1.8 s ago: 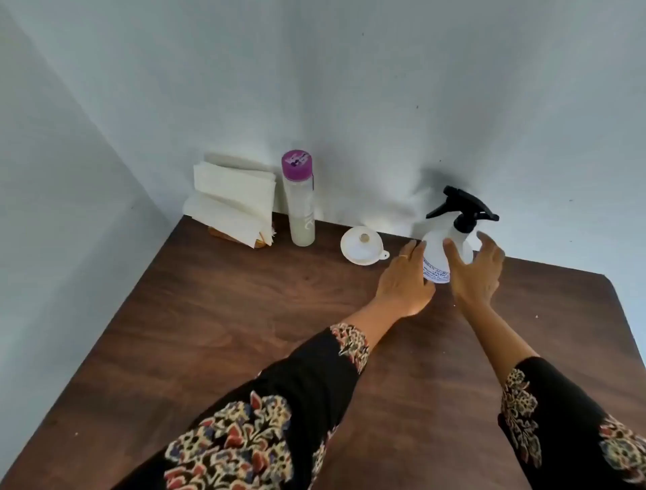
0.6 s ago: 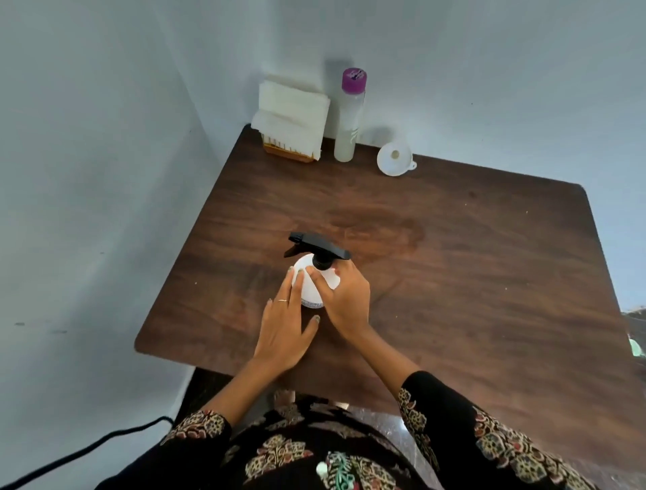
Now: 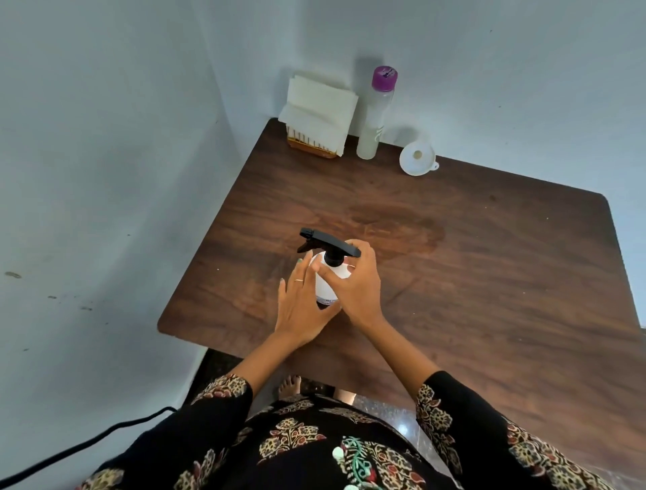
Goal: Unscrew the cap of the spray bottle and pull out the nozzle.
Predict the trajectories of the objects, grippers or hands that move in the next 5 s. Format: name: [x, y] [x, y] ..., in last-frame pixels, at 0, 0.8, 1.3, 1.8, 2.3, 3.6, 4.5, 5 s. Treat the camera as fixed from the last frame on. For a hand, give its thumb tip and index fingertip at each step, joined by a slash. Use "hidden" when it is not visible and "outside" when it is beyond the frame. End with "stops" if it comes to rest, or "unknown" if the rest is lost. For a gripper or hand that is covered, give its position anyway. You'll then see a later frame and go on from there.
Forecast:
black spray nozzle with tube: [331, 245] [335, 255] [334, 253] [333, 254] [334, 254] [391, 172] [425, 194] [382, 260]
left hand: [344, 295]/[317, 251] [353, 284]/[328, 251] stops
right hand: [317, 261]/[341, 244] [321, 272]/[337, 243] [327, 261]/[347, 223] [332, 264]/[352, 218] [332, 267]/[357, 223] [377, 191]/[399, 172] [416, 217]/[425, 221] [379, 271]/[394, 275]

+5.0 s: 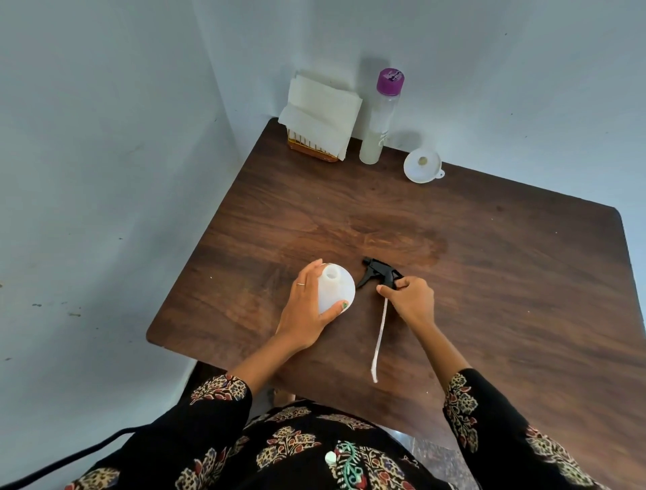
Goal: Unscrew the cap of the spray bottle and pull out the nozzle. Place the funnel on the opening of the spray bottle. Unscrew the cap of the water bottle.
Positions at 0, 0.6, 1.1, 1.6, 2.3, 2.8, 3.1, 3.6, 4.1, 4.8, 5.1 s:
white funnel: [422, 166] [422, 166] [422, 166] [421, 165] [370, 227] [343, 253] [338, 262] stops
clear water bottle: [378, 127] [378, 127] [378, 127] [378, 127] [378, 127] [378, 127] [378, 127] [378, 127] [378, 127] [376, 129] [367, 116]
purple bottle cap: [391, 82] [391, 82] [391, 82] [391, 82] [391, 82] [391, 82] [391, 82] [391, 82] [391, 82] [386, 76] [388, 28]
left hand: [345, 301]/[324, 261] [313, 294]/[308, 258] [392, 176]/[385, 162] [410, 179]/[407, 153] [330, 252]/[340, 247] [319, 270]/[331, 263] [318, 275]/[319, 261] [307, 261]/[315, 255] [366, 138]/[351, 118] [391, 116]/[370, 102] [391, 92]/[363, 49]
right hand: [378, 286]/[393, 290] [427, 268]/[424, 274] [438, 190]/[450, 171] [429, 175]/[436, 154] [390, 208]/[379, 196] [362, 236]/[355, 224] [355, 241]/[353, 227] [399, 194]/[398, 186] [390, 90]/[393, 60] [377, 86]/[378, 60] [351, 25]/[379, 13]

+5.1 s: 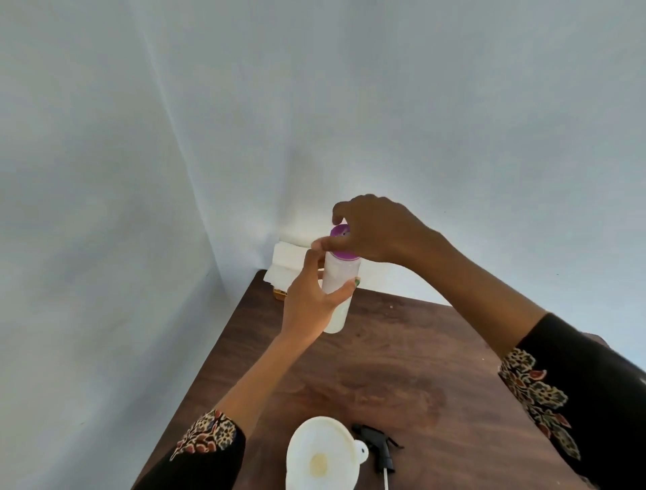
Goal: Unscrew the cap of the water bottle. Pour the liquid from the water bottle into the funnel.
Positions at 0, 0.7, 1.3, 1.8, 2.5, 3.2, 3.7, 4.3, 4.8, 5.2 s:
clear water bottle: [339, 290] [331, 309] [337, 323] [342, 319] [339, 320] [331, 324] [336, 316] [352, 323] [357, 364] [358, 366]
purple bottle cap: [344, 242] [335, 271] [347, 269] [357, 287] [380, 280] outside outside stops
left hand: [356, 276]/[329, 243] [347, 298]/[328, 258] [361, 320]/[340, 274] [359, 317]/[344, 269] [355, 325]/[344, 282] [349, 339]/[332, 294] [348, 330]/[328, 286] [352, 396]/[321, 316] outside/[319, 413] outside/[313, 422]
right hand: [314, 241]/[338, 224] [283, 241]/[322, 243] [260, 213]/[299, 265] [377, 297]/[333, 289] [358, 290]/[364, 251] outside [370, 399]/[386, 365] [321, 364]/[351, 319] [346, 395]/[347, 351] [353, 390]/[344, 359]

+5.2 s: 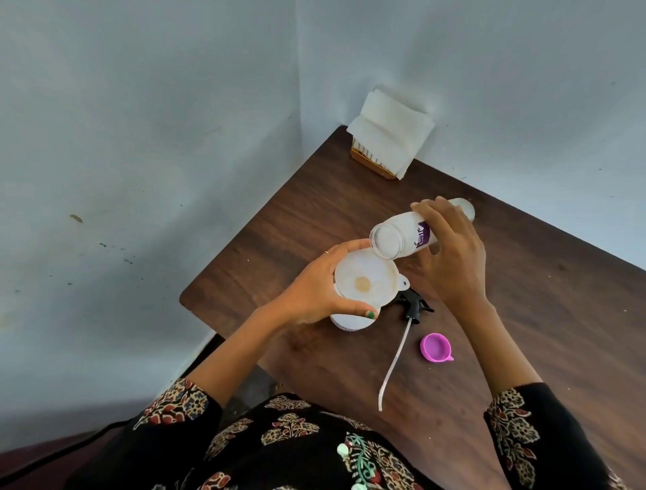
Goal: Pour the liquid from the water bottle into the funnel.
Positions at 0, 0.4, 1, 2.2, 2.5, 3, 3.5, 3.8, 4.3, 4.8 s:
clear water bottle: [423, 227] [428, 227] [436, 226] [441, 223] [444, 221] [448, 218] stops
left hand: [376, 309]/[372, 244] [377, 309]/[373, 242] [377, 302]/[370, 237] [348, 247]/[355, 248] stops
right hand: [413, 241]/[416, 209] [414, 243]/[420, 210] [417, 229]/[425, 209] [417, 224]/[429, 201] [420, 221]/[431, 200] [434, 215]/[438, 197] [436, 219]/[441, 196] stops

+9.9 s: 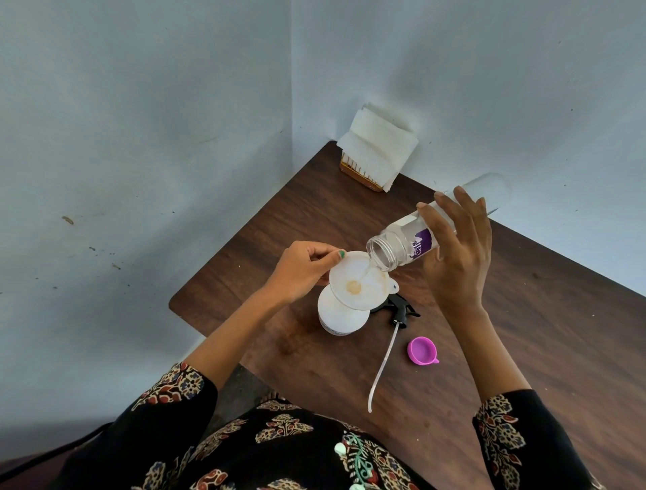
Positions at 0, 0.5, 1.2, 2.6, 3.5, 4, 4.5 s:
clear water bottle: [437, 222] [437, 223] [438, 222] [435, 224] [434, 228] [424, 240] [429, 239]
right hand: [426, 223]/[426, 205] [428, 221]/[428, 205] [426, 223]/[426, 204] [422, 225]/[425, 204] [418, 225]/[421, 208] [408, 242]/[417, 216] [407, 247]/[436, 213]

